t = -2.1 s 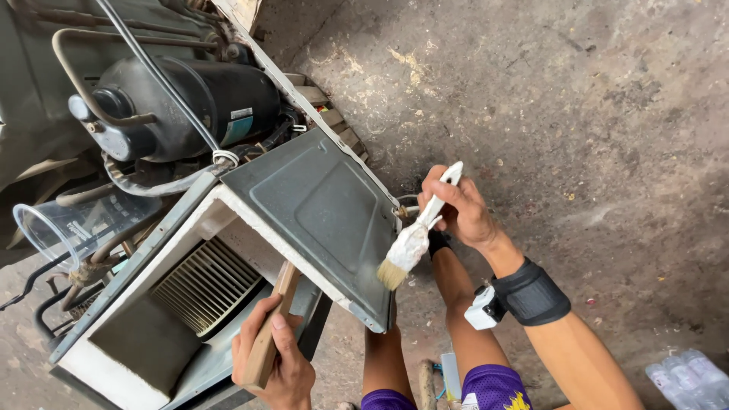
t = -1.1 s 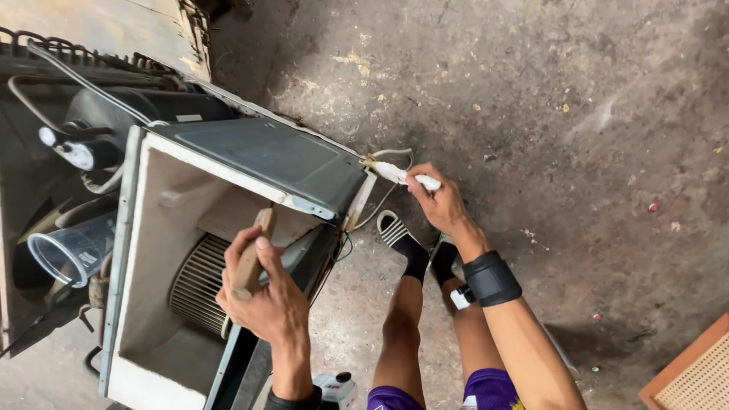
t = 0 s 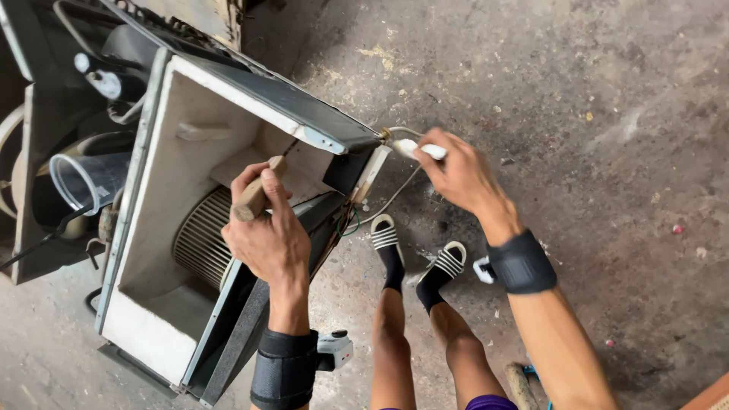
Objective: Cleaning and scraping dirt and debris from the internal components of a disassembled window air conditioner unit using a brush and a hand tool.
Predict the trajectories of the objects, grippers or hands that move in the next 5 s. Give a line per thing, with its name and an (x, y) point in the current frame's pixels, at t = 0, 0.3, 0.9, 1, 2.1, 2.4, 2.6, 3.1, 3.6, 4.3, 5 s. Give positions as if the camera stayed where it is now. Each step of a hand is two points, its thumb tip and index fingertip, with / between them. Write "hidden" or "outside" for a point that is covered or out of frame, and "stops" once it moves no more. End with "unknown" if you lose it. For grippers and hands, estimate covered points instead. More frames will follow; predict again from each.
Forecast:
white-handled paintbrush: (415, 150) (411, 167) (385, 185) (393, 172) (347, 159) (346, 159) (336, 172) (312, 160) (314, 150) (311, 163) (312, 155)
wooden-handled scraper tool: (271, 173) (268, 170) (248, 158) (247, 158) (202, 195) (200, 195) (202, 194) (207, 188) (214, 187) (217, 188) (219, 185)
left hand: (266, 169)/(267, 164) (271, 168)/(270, 162) (256, 165)/(249, 153) (256, 166)/(248, 153) (218, 216)/(204, 195) (216, 215)/(203, 195) (217, 214)/(207, 195) (224, 210)/(209, 190) (231, 211)/(216, 192) stops
right hand: (419, 156)/(426, 150) (416, 165)/(421, 172) (392, 175)/(399, 181) (395, 174)/(402, 178) (343, 171)/(351, 163) (344, 162)/(354, 159) (337, 169)/(346, 162) (308, 165)/(319, 156) (309, 157)/(321, 149) (307, 167)/(319, 157) (310, 160)/(322, 155)

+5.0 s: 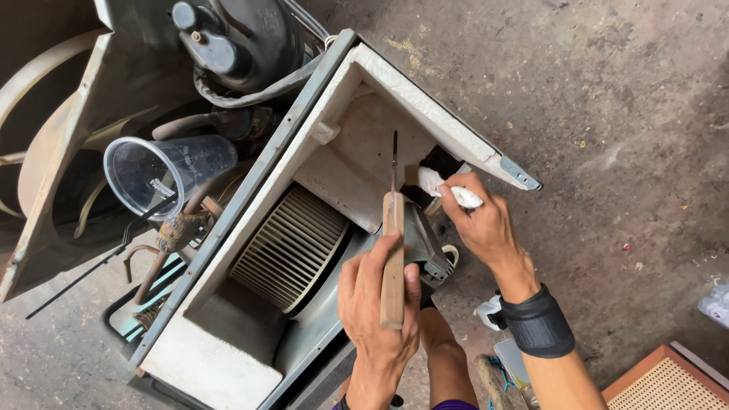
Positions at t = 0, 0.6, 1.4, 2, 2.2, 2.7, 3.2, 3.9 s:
white-handled paintbrush: (443, 188) (428, 190) (392, 179) (371, 174) (375, 183) (345, 157) (363, 162) (387, 137)
wooden-handled scraper tool: (393, 225) (388, 222) (375, 227) (303, 282) (299, 286) (306, 287) (307, 281) (311, 282)
left hand: (418, 262)/(394, 234) (417, 262)/(389, 235) (406, 269)/(379, 238) (312, 325)/(302, 294) (310, 327)/(300, 298) (321, 322)/(303, 297) (327, 319)/(305, 296) (331, 320)/(306, 300)
right hand: (444, 194)/(451, 188) (442, 197)/(437, 187) (398, 193)/(395, 178) (379, 191)/(375, 174) (383, 190)/(381, 175) (347, 169)/(346, 155) (369, 172)/(359, 163) (384, 152)/(390, 137)

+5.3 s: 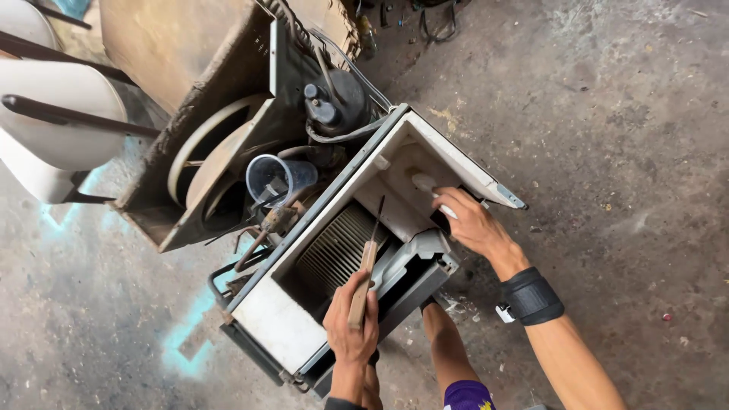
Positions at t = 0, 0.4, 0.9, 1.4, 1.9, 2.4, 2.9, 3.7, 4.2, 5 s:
white-handled paintbrush: (435, 196) (432, 285) (395, 406) (381, 339) (362, 317) (348, 323) (351, 317) (362, 309) (363, 305) (358, 304)
wooden-handled scraper tool: (367, 262) (340, 283) (299, 312) (251, 251) (209, 189) (214, 178) (160, 184) (239, 206) (268, 202) (284, 194)
left hand: (371, 288)/(362, 271) (318, 346)/(319, 323) outside/(252, 390) (194, 378)/(199, 353) (85, 268)/(116, 247) (90, 246)/(121, 221) outside/(40, 223) (166, 256)/(184, 234) (206, 252)/(214, 229) (227, 237)/(243, 215)
right hand: (448, 214)/(438, 204) (435, 299)/(442, 287) outside (386, 356)/(394, 341) (360, 330)/(373, 325) (353, 343)/(368, 337) (354, 341)/(369, 337) (363, 333)/(381, 331) (362, 332)/(380, 329) (358, 329)/(375, 325)

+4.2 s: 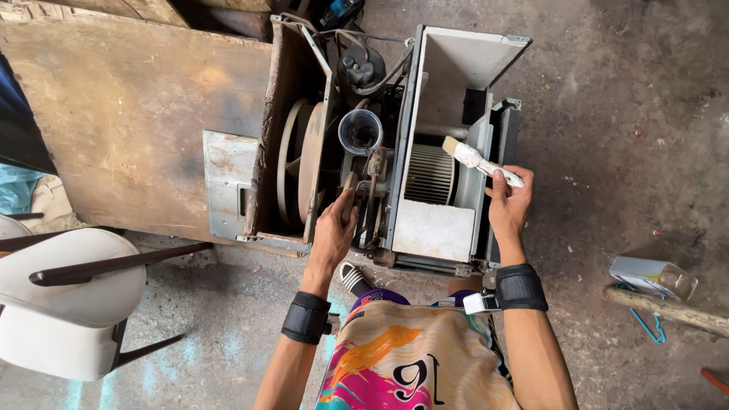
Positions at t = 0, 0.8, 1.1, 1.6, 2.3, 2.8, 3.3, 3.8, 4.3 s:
white-handled paintbrush: (481, 163) (477, 163) (475, 163) (451, 150) (437, 150) (457, 137) (455, 132) (449, 145) (447, 149)
cylindrical slatted blower wheel: (431, 174) (431, 174) (431, 174) (431, 174) (421, 163) stops
left hand: (355, 209)/(349, 188) (357, 196)/(351, 185) (360, 204)/(337, 185) (437, 206)/(433, 192) (440, 191)/(422, 185) (440, 195)/(419, 195) (445, 203)/(424, 193) (442, 203)/(424, 188) (443, 203)/(425, 185)
right hand: (497, 173)/(503, 169) (494, 170)/(499, 167) (491, 168)/(496, 164) (455, 150)/(459, 141) (437, 151)/(440, 141) (450, 138)/(457, 131) (451, 136)/(462, 127) (443, 144)/(449, 137) (438, 148)/(447, 135)

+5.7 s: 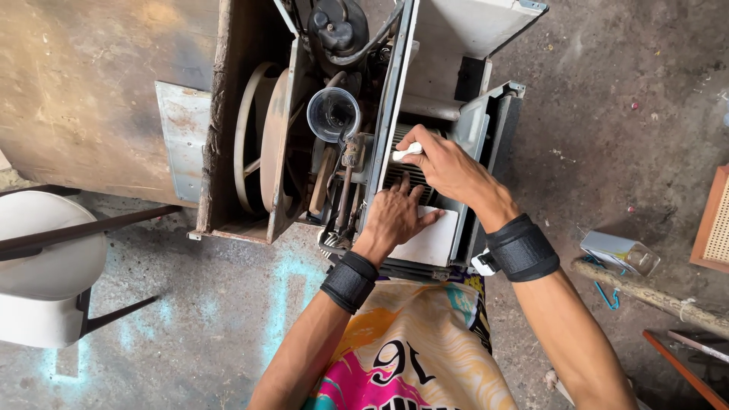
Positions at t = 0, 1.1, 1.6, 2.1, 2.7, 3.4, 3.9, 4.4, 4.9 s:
white-handled paintbrush: (406, 151) (407, 148) (428, 156) (431, 158) (445, 169) (476, 152) (497, 166) (453, 170) (450, 139)
cylindrical slatted blower wheel: (410, 163) (408, 163) (408, 160) (406, 158) (410, 164) (418, 150) (432, 168) (411, 159) (411, 158)
left hand: (443, 211)/(415, 184) (442, 212)/(409, 193) (433, 201)/(412, 179) (414, 185)/(405, 181) (417, 189)/(400, 194) (414, 176)/(410, 176) (421, 202)/(427, 191) (416, 183)/(406, 191) (403, 183)/(407, 171)
right hand: (409, 158)/(410, 145) (411, 154)/(414, 141) (431, 155)/(433, 143) (432, 158)/(435, 146) (448, 169)/(448, 158) (485, 161)/(480, 152) (497, 167)/(494, 156) (455, 171)/(457, 162) (456, 140)/(458, 129)

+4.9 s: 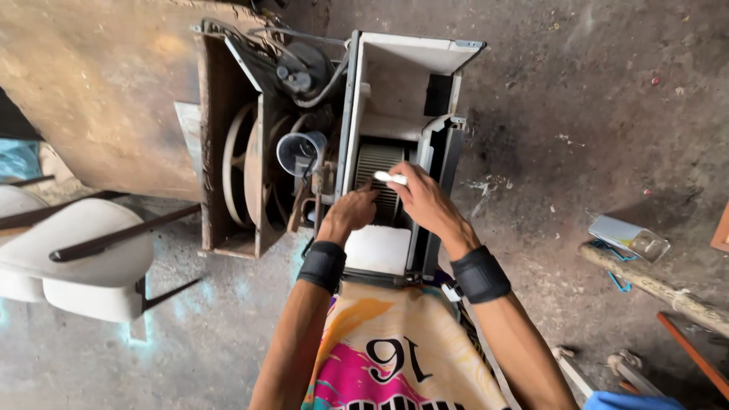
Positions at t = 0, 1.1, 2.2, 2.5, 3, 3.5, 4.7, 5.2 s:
white-handled paintbrush: (388, 178) (371, 175) (357, 179) (383, 175) (387, 172) (370, 170) (385, 167) (380, 170)
left hand: (368, 202)/(377, 190) (377, 212)/(369, 213) (373, 214)/(373, 204) (376, 212)/(370, 202) (375, 213)/(367, 202) (372, 213)/(366, 205) (371, 211)/(365, 212) (376, 211)/(373, 209)
right hand: (392, 180)/(397, 169) (373, 179)/(377, 170) (359, 183)/(357, 175) (385, 181)/(383, 175) (392, 180)/(385, 170) (372, 173)/(372, 165) (387, 172)/(389, 164) (383, 174)/(385, 165)

